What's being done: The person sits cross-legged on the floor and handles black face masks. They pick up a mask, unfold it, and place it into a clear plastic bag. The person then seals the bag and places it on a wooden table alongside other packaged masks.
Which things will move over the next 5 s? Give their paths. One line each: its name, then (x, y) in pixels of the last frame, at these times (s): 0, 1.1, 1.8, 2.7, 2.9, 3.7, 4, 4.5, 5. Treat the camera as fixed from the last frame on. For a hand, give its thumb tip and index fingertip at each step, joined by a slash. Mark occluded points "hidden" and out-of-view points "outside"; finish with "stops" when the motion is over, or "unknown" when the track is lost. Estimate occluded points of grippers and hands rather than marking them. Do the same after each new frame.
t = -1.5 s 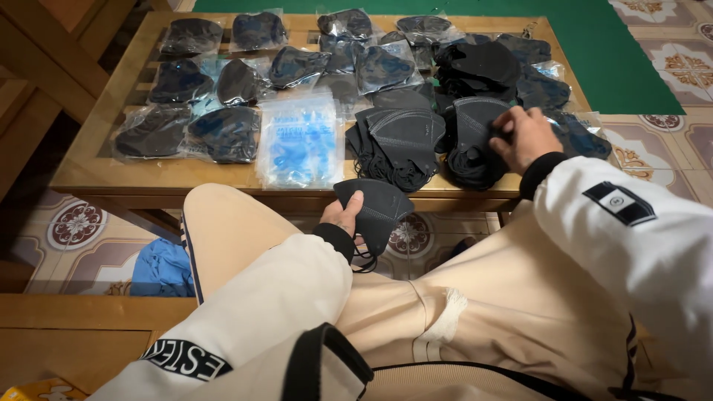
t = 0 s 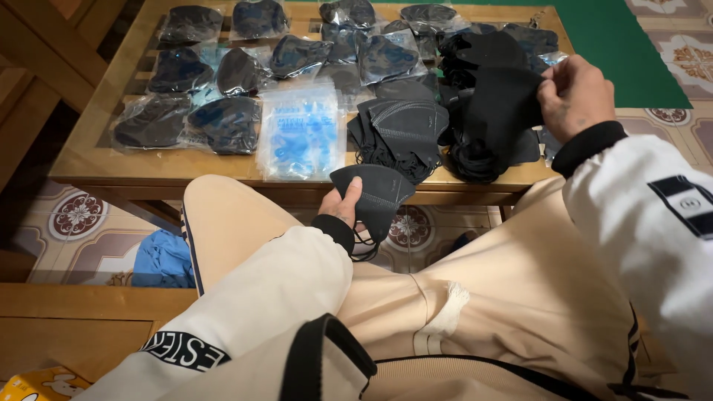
stack of black face masks: (375, 198) (384, 206) (389, 205) (379, 198) (379, 199) (377, 198) (378, 198) (379, 195) (378, 203)
black face mask: (501, 108) (393, 202) (389, 203) hidden hidden hidden hidden hidden hidden
black face mask: hidden (490, 117) (490, 117) (490, 117) (490, 117) (484, 116) (489, 117) (500, 124) (397, 195)
left hand: (357, 179)/(363, 186) (368, 166)/(355, 188) (359, 156)/(381, 152) (368, 178)/(358, 187) (361, 178)/(352, 186) (360, 181)/(365, 190) (360, 179)/(366, 189) (359, 178)/(360, 185) (362, 180)/(360, 182)
right hand: (552, 84)/(546, 85) (412, 180)/(419, 173) (412, 181)/(408, 188) (475, 138)/(477, 130) (486, 131)/(494, 115) (508, 115)/(518, 93) (526, 105)/(521, 99) (542, 95)/(538, 92) (415, 172)/(415, 167)

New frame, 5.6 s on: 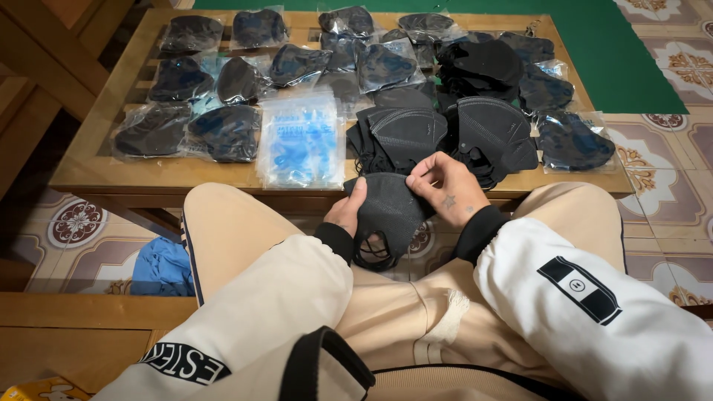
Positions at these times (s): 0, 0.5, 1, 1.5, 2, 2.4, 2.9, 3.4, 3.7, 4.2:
stack of black face masks: (385, 211) (389, 206) (390, 209) (377, 195) stops
left hand: (363, 177)/(356, 197) (340, 161)/(359, 153) (371, 154)/(396, 169) (360, 177)/(352, 188) (360, 183)/(367, 192) (360, 181)/(367, 190) (360, 183)/(367, 190) (358, 180)/(365, 189) (359, 181)/(364, 193) (363, 185)/(367, 193)
right hand: (409, 180)/(415, 175) (417, 179)/(409, 190) (410, 178)/(405, 189) (470, 258)/(480, 268) (499, 371)/(486, 354) (501, 396)/(487, 385) (507, 387)/(506, 383) (526, 134)/(536, 143) (495, 133)/(514, 100) (513, 112)/(527, 96)

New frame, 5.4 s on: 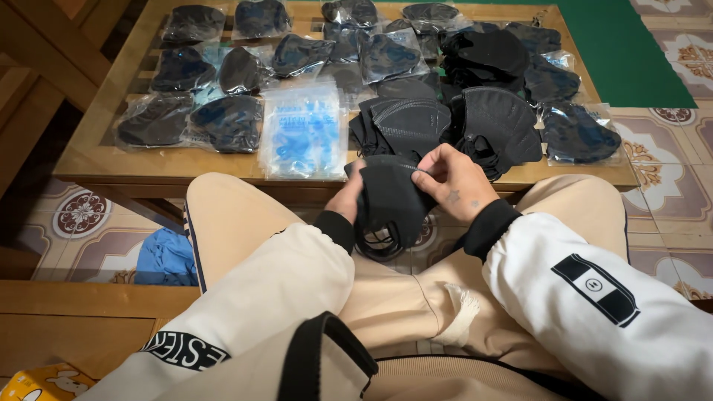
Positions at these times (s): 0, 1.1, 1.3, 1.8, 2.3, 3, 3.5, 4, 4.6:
stack of black face masks: (384, 206) (389, 207) (391, 203) (378, 197) (381, 198) (375, 189) (380, 203) (388, 202) (387, 202)
black face mask: (497, 117) (497, 117) (497, 117) (497, 117) (489, 110) (497, 118) (389, 192) stops
left hand: (365, 160)/(365, 181) (362, 154)/(389, 158) (391, 185)/(375, 190) (364, 178)/(350, 185) (367, 184)/(368, 189) (359, 175)/(360, 179) (354, 173)/(349, 176) (373, 162)/(369, 181) (345, 156)/(373, 146)
right hand: (414, 176)/(422, 170) (406, 173)/(403, 183) (407, 173)/(405, 180) (502, 121)/(516, 102) (510, 116)/(530, 89) (549, 112)/(539, 111) (415, 175)/(422, 169) (418, 178)/(425, 172) (412, 177)/(407, 185)

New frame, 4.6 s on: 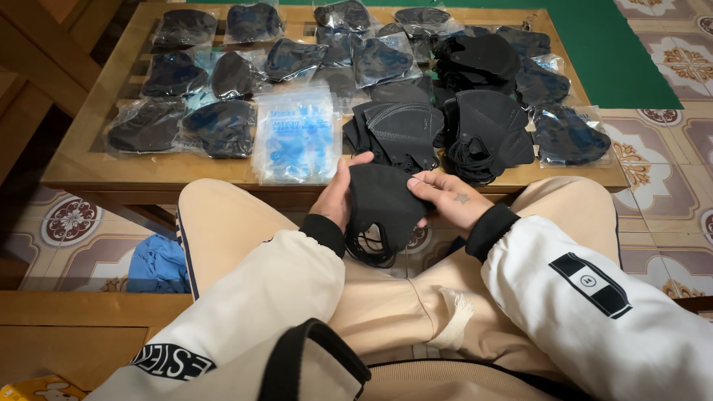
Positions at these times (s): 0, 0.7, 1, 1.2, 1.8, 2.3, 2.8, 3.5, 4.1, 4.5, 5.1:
stack of black face masks: (383, 206) (384, 202) (379, 201) (377, 200) (376, 200) (378, 200) (374, 194) (384, 209) stops
black face mask: (490, 120) (490, 120) (490, 120) (490, 120) (482, 117) (494, 116) (454, 180) (395, 200) (394, 199) (392, 201) hidden
left hand: (341, 160)/(369, 150) (373, 182)/(364, 187) (363, 182)/(357, 187) (363, 181)/(358, 186) (359, 185)/(365, 189) (359, 184)/(364, 187) (359, 177)/(348, 181) (374, 183)/(367, 182) (372, 167)/(359, 181) (349, 157)/(372, 149) (383, 185)/(372, 189)
right hand: (408, 182)/(403, 190) (417, 174)/(413, 174) (479, 136)/(483, 127) (497, 125)/(509, 108) (490, 130)/(516, 93) (524, 109)/(528, 102) (476, 157)/(470, 152) (415, 178)/(423, 177) (412, 176)/(412, 185) (408, 176)/(402, 190) (412, 178)/(410, 183)

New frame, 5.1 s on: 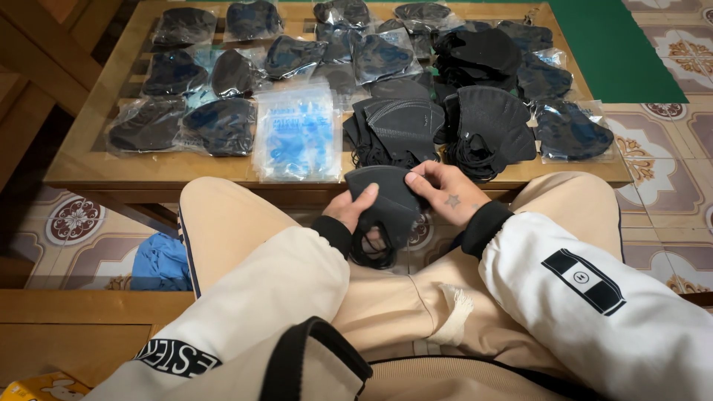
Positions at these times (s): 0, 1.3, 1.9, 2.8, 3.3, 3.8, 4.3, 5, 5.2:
black face mask: (491, 116) (485, 112) (505, 110) (390, 193) (388, 196) (384, 198) hidden hidden hidden
left hand: (382, 183)/(371, 187) (359, 181)/(361, 183) (358, 180)/(360, 183) (365, 168)/(363, 173) (370, 147)/(368, 173) (351, 154)/(373, 149) (364, 177)/(357, 183) (369, 177)/(361, 187) (370, 178)/(360, 188)
right hand: (410, 175)/(409, 181) (491, 125)/(516, 85) (543, 99)/(538, 97) (408, 179)/(416, 172) (412, 173)/(410, 180) (405, 178)/(401, 187) (421, 161)/(420, 163) (480, 134)/(502, 95) (482, 134)/(507, 91)

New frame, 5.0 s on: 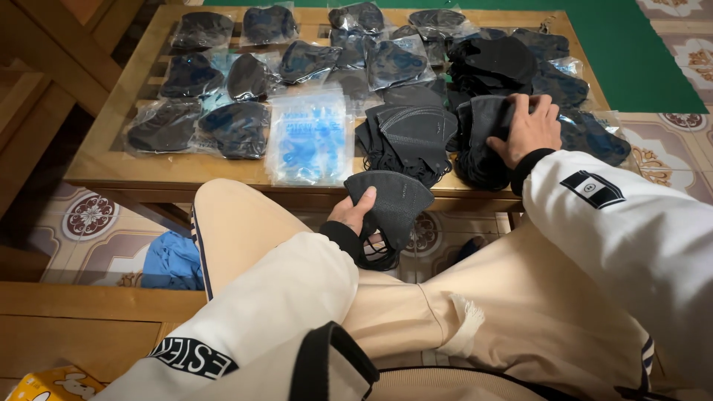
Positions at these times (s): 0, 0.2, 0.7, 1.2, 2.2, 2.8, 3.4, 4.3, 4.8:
black face mask: (492, 123) (492, 123) (507, 117) (514, 123) (398, 204) (401, 205) (398, 206) hidden hidden
left hand: (379, 184)/(370, 193) (379, 185)/(369, 194) (371, 189)/(376, 192) (372, 187)/(379, 192) (374, 185)/(374, 180) (377, 174)/(368, 184) (348, 160)/(375, 153) (371, 181)/(359, 190) (370, 182)/(361, 191)
right hand: (491, 143)/(515, 105) (493, 143)/(520, 100) (495, 138)/(537, 96) (538, 113)/(543, 101) (413, 178)/(424, 169) (417, 173)/(417, 179) (412, 177)/(411, 191) (501, 152)/(524, 120) (502, 142)/(542, 108)

